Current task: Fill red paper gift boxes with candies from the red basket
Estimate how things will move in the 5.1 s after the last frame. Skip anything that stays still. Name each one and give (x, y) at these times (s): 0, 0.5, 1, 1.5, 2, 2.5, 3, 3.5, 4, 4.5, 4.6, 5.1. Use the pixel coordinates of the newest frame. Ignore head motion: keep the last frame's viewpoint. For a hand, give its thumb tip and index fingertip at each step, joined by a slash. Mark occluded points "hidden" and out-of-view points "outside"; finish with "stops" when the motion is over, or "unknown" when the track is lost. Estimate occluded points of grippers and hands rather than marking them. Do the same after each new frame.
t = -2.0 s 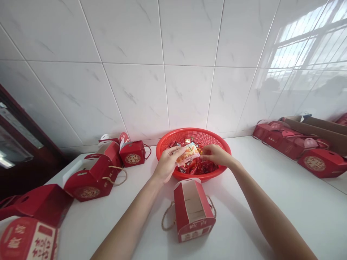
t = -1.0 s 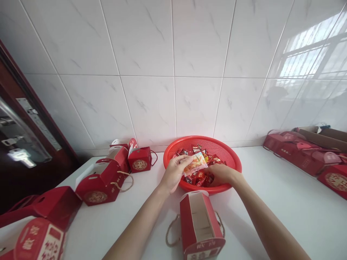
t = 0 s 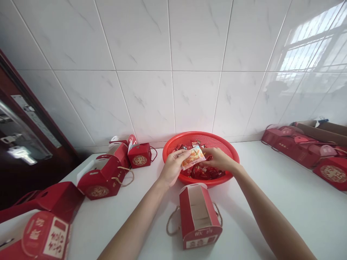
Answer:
left hand: (195, 150)/(193, 153) (188, 147)/(186, 150) (192, 152)/(189, 147) (193, 150)/(188, 152) (189, 147)/(185, 148) (184, 148)/(185, 148) (191, 152)/(188, 150) (195, 153)/(195, 153) (196, 152)/(194, 154) stops
right hand: (200, 164)/(200, 161) (204, 149)/(202, 141) (200, 149)/(206, 149) (201, 152)/(209, 150) (206, 156)/(207, 157) (222, 166)/(214, 164) (209, 147)/(207, 142) (196, 154)/(195, 151) (200, 149)/(199, 147) (223, 166)/(213, 166) (224, 168)/(211, 163) (222, 172)/(218, 170)

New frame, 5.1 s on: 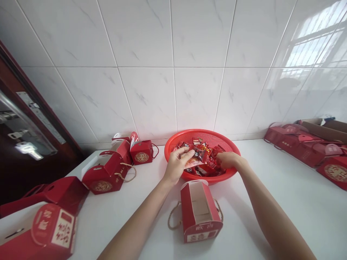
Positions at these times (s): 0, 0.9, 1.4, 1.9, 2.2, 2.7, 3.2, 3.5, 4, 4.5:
left hand: (198, 150)/(195, 153) (198, 150)/(198, 153) (195, 148)/(196, 150) (193, 147)/(192, 147) (188, 145)/(188, 145) (186, 144)/(185, 150) (193, 148)/(188, 146) (193, 148)/(189, 146) (193, 146)/(190, 152) (192, 147)/(188, 156)
right hand: (223, 170)/(219, 167) (207, 142)/(200, 137) (202, 149)/(197, 138) (198, 150)/(196, 141) (196, 149)/(199, 148) (194, 151)/(198, 150) (195, 151)/(199, 147) (195, 150)/(196, 143) (195, 149)/(198, 145) (210, 138)/(209, 141)

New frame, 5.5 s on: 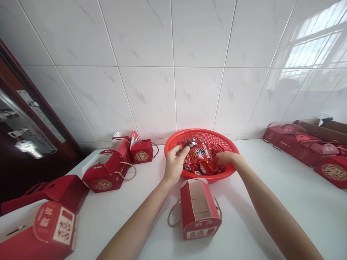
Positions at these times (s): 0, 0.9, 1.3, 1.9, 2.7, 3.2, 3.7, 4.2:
red paper gift box with rope handles: (199, 209) (199, 209) (199, 209) (199, 209) (199, 209) (199, 212) (206, 217) (202, 219)
handful of wrapped candies and snack packets: (198, 152) (198, 152) (198, 152) (198, 152) (194, 157) (198, 175) (207, 182) (196, 197)
red and gold wrapped candy: hidden hidden hidden (212, 148) (209, 159) (216, 205) (220, 213) (227, 208)
left hand: (192, 145)/(187, 153) (193, 146)/(189, 153) (193, 145)/(189, 153) (192, 146)/(189, 153) (193, 147)/(193, 151) (202, 161)/(184, 168) (208, 168)/(195, 175) (199, 177)/(183, 179)
right hand: (212, 166)/(216, 166) (214, 161)/(215, 164) (212, 167)/(215, 167) (211, 145)/(206, 139) (211, 158)/(205, 154) (216, 206)/(210, 222) (227, 212)/(225, 224) (229, 208)/(226, 221)

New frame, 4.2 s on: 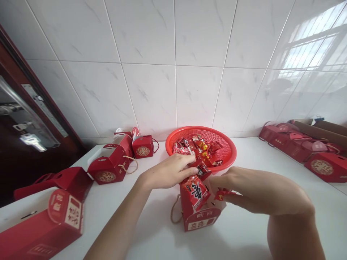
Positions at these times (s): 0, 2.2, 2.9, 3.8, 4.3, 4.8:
red paper gift box with rope handles: (201, 206) (195, 216) (194, 209) (182, 191) (179, 203) (187, 210)
handful of wrapped candies and snack packets: (196, 185) (195, 210) (189, 212) stops
red and gold wrapped candy: (223, 194) (198, 196) hidden hidden hidden hidden
left hand: (199, 168)/(184, 170) (186, 218)/(190, 206) (186, 228)/(193, 198) (165, 173)/(173, 178) (162, 183)/(178, 182) (185, 184)/(181, 192)
right hand: (225, 195)/(222, 205) (202, 198)/(199, 206) (203, 189)/(213, 193) (207, 166)/(219, 176) (196, 183)/(209, 187) (205, 201)/(194, 192)

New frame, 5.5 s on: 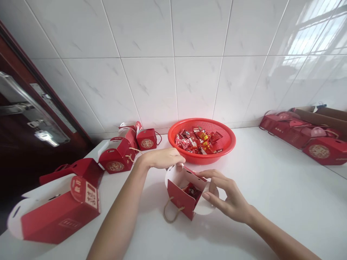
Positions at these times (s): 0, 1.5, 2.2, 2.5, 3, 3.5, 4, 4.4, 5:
left hand: (187, 163)/(178, 172) (181, 188)/(180, 177) (187, 179)/(191, 160) (181, 167)/(185, 170) (184, 180)/(187, 179) (184, 179)/(189, 176) (188, 181)/(193, 178) (199, 214)/(196, 181) (196, 212)/(194, 179)
right hand: (204, 192)/(214, 201) (207, 190)/(206, 177) (199, 191)/(196, 191) (200, 191)/(197, 191) (199, 191)/(197, 190) (197, 197)/(196, 179) (197, 212)/(196, 168) (196, 218)/(195, 170) (210, 180)/(211, 183)

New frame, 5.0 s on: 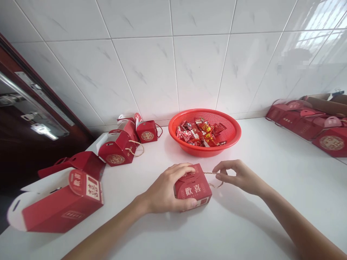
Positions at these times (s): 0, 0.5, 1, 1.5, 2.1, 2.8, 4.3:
red paper gift box with rope handles: (193, 188) (192, 186) (194, 186) (191, 186) (190, 184) (192, 183) (203, 184)
left hand: (198, 205)/(196, 173) (196, 201)/(193, 170) (199, 204)/(198, 171) (173, 183)/(177, 171) (163, 164)/(163, 164) (199, 191)/(198, 165) (202, 196)/(203, 175)
right hand: (213, 173)/(214, 176) (228, 165)/(232, 173) (209, 185)/(201, 180) (206, 186)/(200, 184) (205, 185)/(199, 183) (209, 185)/(200, 179) (196, 167)/(204, 169)

